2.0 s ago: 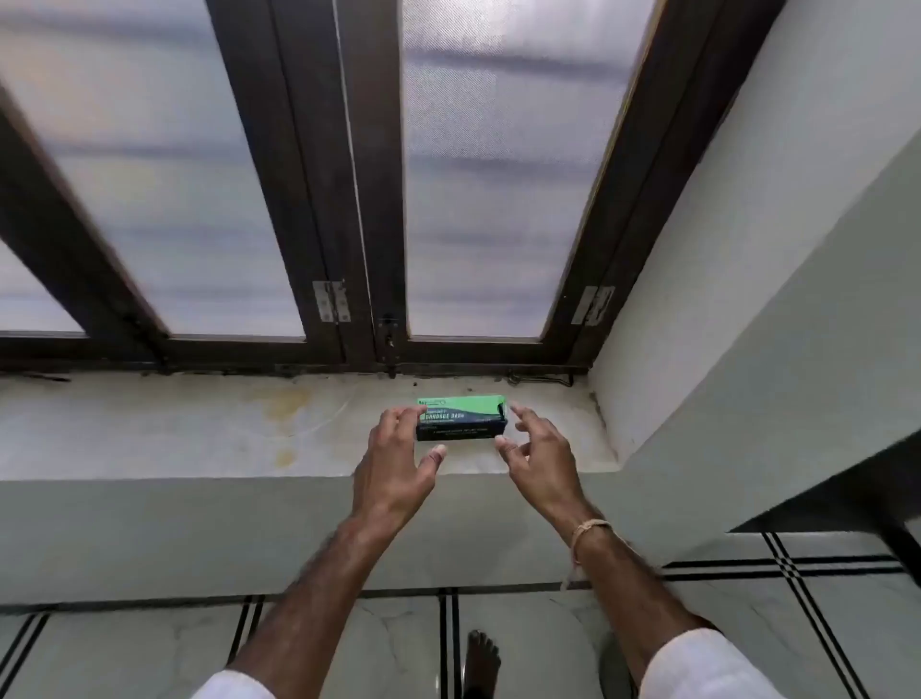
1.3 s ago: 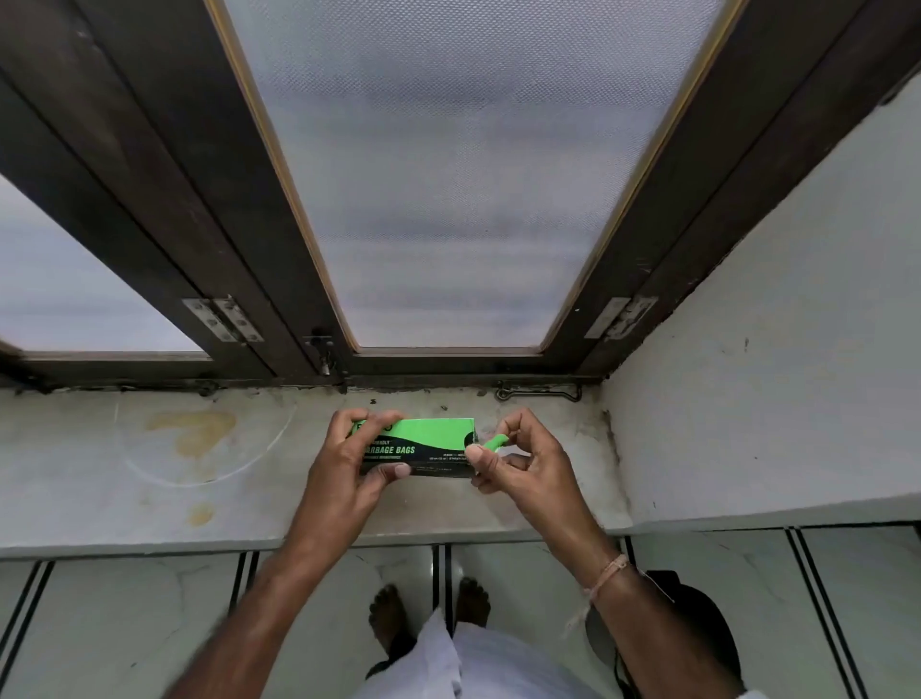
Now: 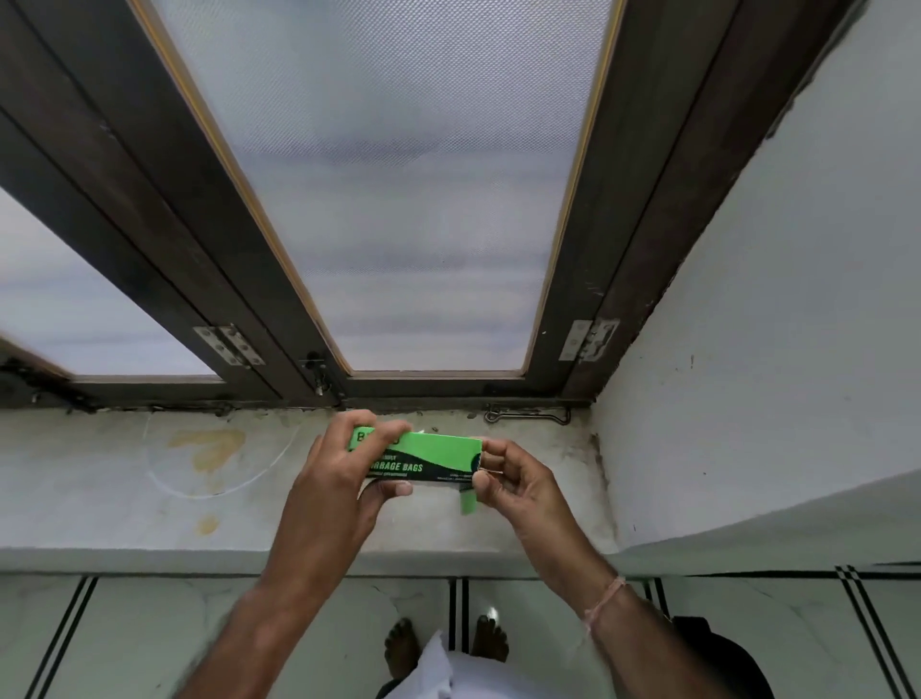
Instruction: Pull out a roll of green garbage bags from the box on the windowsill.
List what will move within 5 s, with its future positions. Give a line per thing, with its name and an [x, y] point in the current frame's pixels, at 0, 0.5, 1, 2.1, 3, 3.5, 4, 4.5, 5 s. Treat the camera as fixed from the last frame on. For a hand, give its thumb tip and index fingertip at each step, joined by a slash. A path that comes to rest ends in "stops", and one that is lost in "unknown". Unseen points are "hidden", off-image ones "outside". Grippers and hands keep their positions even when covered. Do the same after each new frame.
green and black garbage bag box: [416, 457] [432, 451] [395, 452] [376, 466] stops
roll of green garbage bags: hidden hidden [504, 446] [423, 507] [417, 516] stops
single green garbage bag: hidden hidden hidden [469, 476] [472, 510] [473, 516] [474, 513] stops
left hand: [408, 484]/[408, 426] [424, 472]/[424, 416] [390, 473]/[382, 427] [442, 470]/[454, 455] [420, 468]/[448, 461] [419, 464]/[450, 464] [414, 466]/[442, 461] [415, 460]/[443, 458] [415, 459]/[444, 457]
right hand: [473, 474]/[472, 444] [489, 464]/[485, 441] [532, 448]/[532, 439] [474, 464]/[469, 469] [481, 454]/[467, 451] [459, 454]/[464, 465] [457, 449]/[452, 464] [482, 432]/[458, 442] [474, 452]/[470, 451]

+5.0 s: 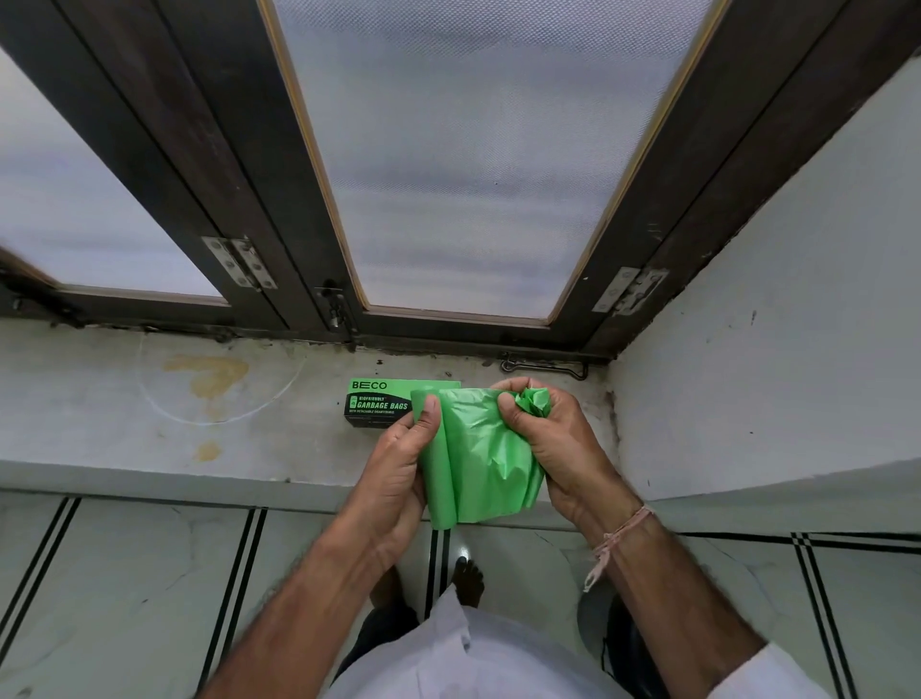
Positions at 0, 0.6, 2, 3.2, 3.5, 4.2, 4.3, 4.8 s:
roll of green garbage bags: [437, 463] [437, 470] [440, 475] [441, 483] [446, 483] [457, 485] [460, 484] [466, 485]
single green garbage bag: [495, 454] [491, 453] [491, 462] [493, 473] [495, 473] [498, 470] stops
left hand: [439, 400]/[465, 402] [436, 401]/[460, 407] [441, 408]/[469, 413] [445, 422]/[460, 416] [434, 414]/[468, 419] [450, 416]/[478, 423] stops
right hand: [496, 399]/[493, 397] [484, 397]/[486, 407] [478, 408]/[473, 412] [471, 423]/[468, 413] [474, 425]/[478, 421] [487, 418]/[484, 419] [489, 413]/[480, 414] [478, 418]/[482, 416]

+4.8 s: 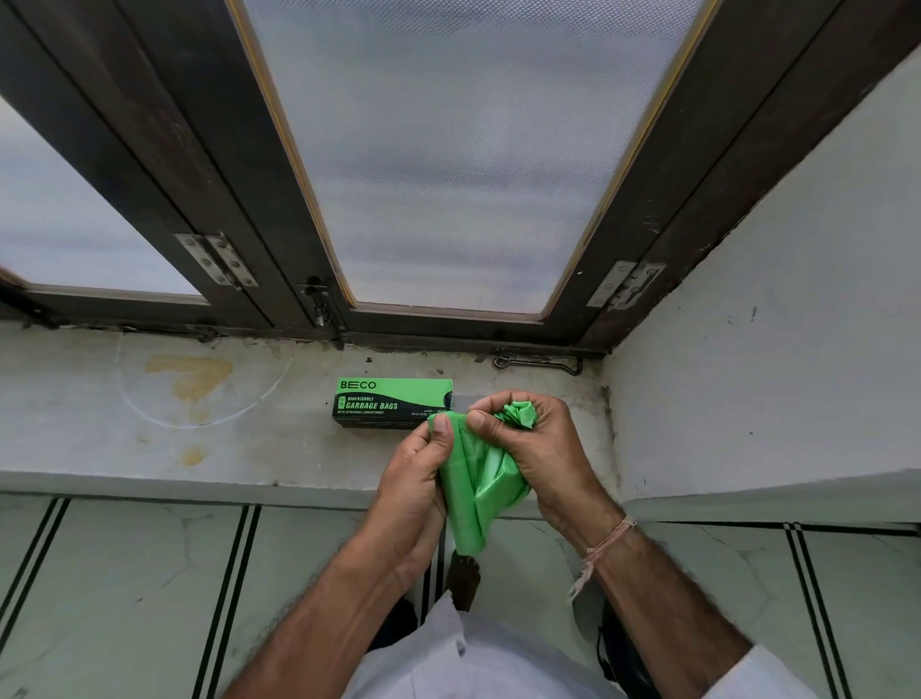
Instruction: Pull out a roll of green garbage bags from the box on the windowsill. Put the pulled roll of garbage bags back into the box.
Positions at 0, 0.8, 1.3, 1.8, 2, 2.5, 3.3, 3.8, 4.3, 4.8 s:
green and black garbage bag box: [393, 402] [393, 402] [393, 402] [393, 402] [393, 402] [393, 402] [397, 391] [436, 397] [436, 397] [432, 406]
roll of green garbage bags: [459, 487] [430, 456] [389, 433] [363, 423] [354, 422] [406, 428] [518, 420] [513, 396] hidden hidden
single green garbage bag: [498, 468] [483, 483] [464, 474] [455, 488] [460, 492] [429, 509] [545, 491] [514, 466] [521, 465] [524, 463]
left hand: [447, 414]/[473, 420] [417, 394]/[436, 398] [366, 369]/[384, 372] [340, 356]/[365, 359] [321, 352]/[341, 359] [364, 371]/[382, 381] [398, 421]/[388, 366] [428, 431]/[425, 372] [434, 428]/[419, 375] [425, 437]/[414, 384]
right hand: [470, 419]/[475, 416] [447, 442]/[451, 430] [453, 408]/[450, 412] [431, 445]/[445, 454] [458, 439]/[463, 449] [396, 462]/[423, 421] [537, 430]/[540, 408] [510, 401]/[519, 394] [501, 411]/[514, 383] [515, 403]/[538, 372]

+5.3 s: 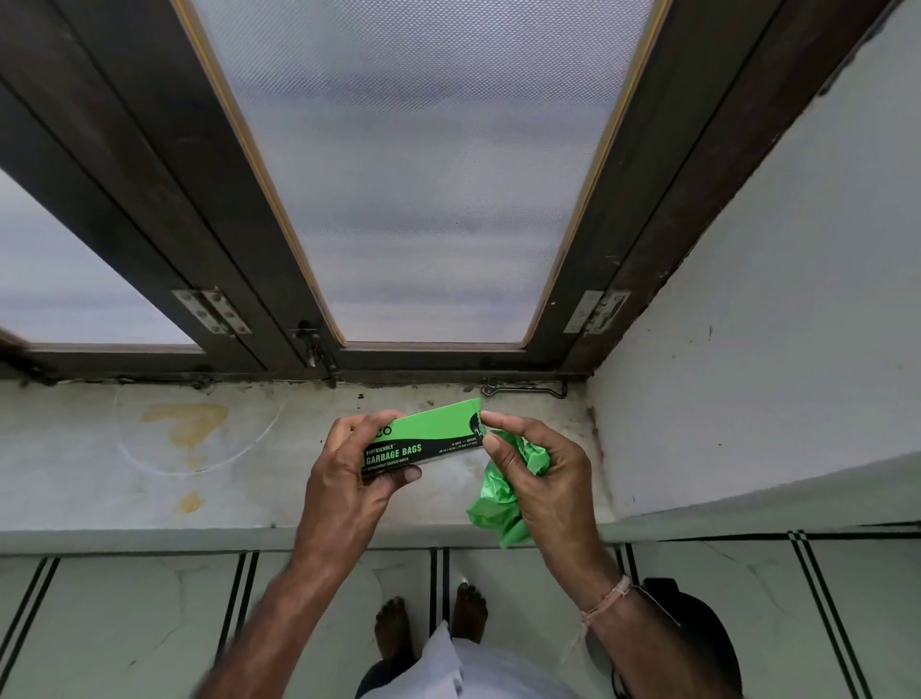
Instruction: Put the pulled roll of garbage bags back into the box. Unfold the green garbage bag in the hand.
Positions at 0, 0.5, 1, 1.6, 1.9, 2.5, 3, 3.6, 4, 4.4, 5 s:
single green garbage bag: [502, 494] [492, 509] [479, 556] outside outside outside outside outside outside outside outside
left hand: [417, 470]/[404, 416] [403, 467]/[392, 417] [493, 542]/[469, 506] outside outside outside outside outside outside outside outside
right hand: [489, 441]/[489, 418] [471, 460]/[476, 434] [490, 477]/[464, 495] outside outside outside outside outside outside outside outside

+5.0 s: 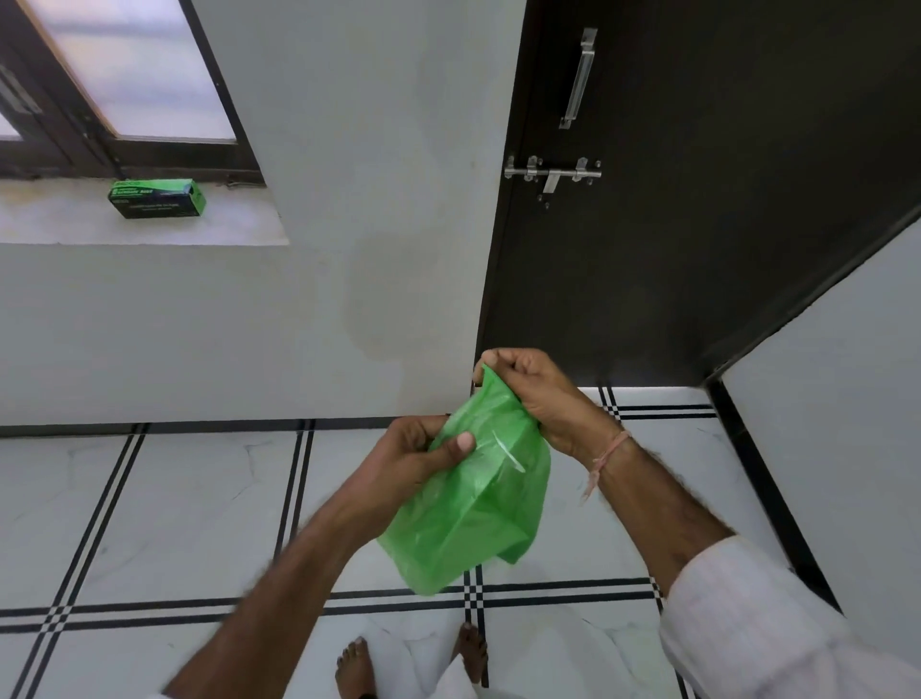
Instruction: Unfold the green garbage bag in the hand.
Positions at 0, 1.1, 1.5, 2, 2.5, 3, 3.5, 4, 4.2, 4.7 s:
single green garbage bag: [469, 490] [455, 455] [423, 446] [391, 478] [342, 456] [385, 456] [409, 413] [441, 453] [460, 458] [461, 453]
left hand: [470, 439]/[480, 455] [440, 429]/[450, 427] [364, 408]/[407, 420] [372, 434]/[384, 436] [284, 396]/[311, 410] [331, 401]/[362, 407] [358, 393]/[390, 397] [404, 422]/[433, 432] [425, 432]/[449, 436] [442, 445]/[457, 444]
right hand: [479, 353]/[472, 380] [469, 410]/[458, 419] [462, 415]/[456, 416] [437, 401]/[428, 415] [397, 418]/[412, 408] [419, 427]/[422, 408] [439, 405]/[455, 372] [485, 423]/[485, 412] [494, 431]/[492, 421] [489, 434]/[482, 429]

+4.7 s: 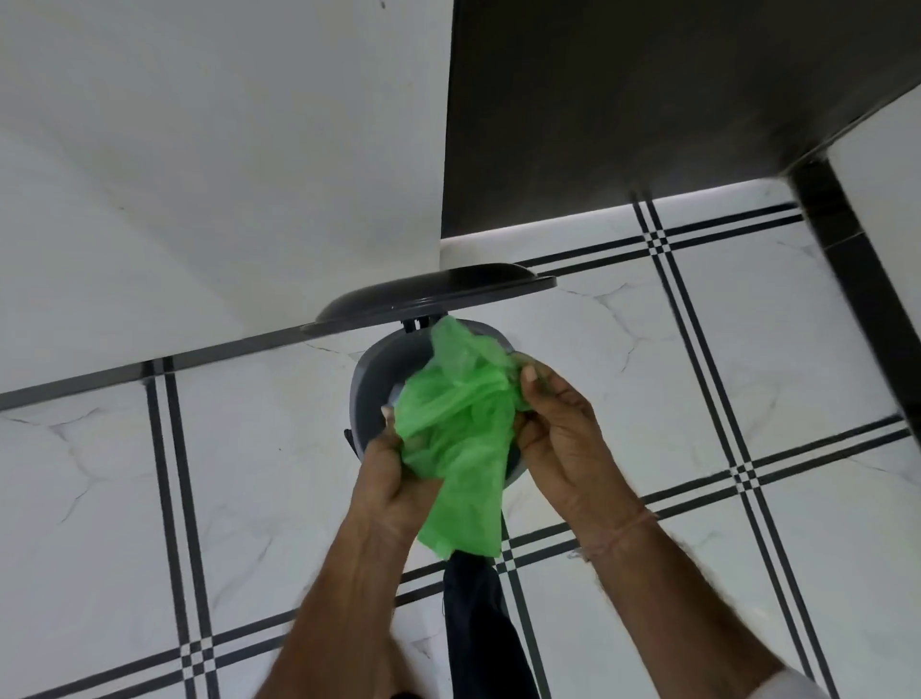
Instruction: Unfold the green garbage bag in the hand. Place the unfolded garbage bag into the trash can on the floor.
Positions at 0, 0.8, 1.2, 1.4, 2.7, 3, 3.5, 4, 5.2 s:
single green garbage bag: [460, 428] [462, 413] [449, 394] [430, 382] [436, 439] [439, 424] [440, 394] [442, 394] [444, 411]
left hand: [410, 409]/[445, 399] [394, 385]/[418, 383] [376, 341]/[398, 331] [381, 363]/[399, 363] [371, 404]/[372, 398] [362, 394]/[370, 389] [351, 394]/[373, 361] [376, 404]/[365, 344] [371, 485]/[365, 483]
right hand: [524, 376]/[506, 366] [522, 377]/[516, 368] [476, 364]/[469, 350] [466, 377]/[458, 368] [486, 349]/[486, 346] [498, 358]/[472, 349] [484, 348]/[473, 322] [479, 343]/[478, 316] [544, 416]/[536, 411]

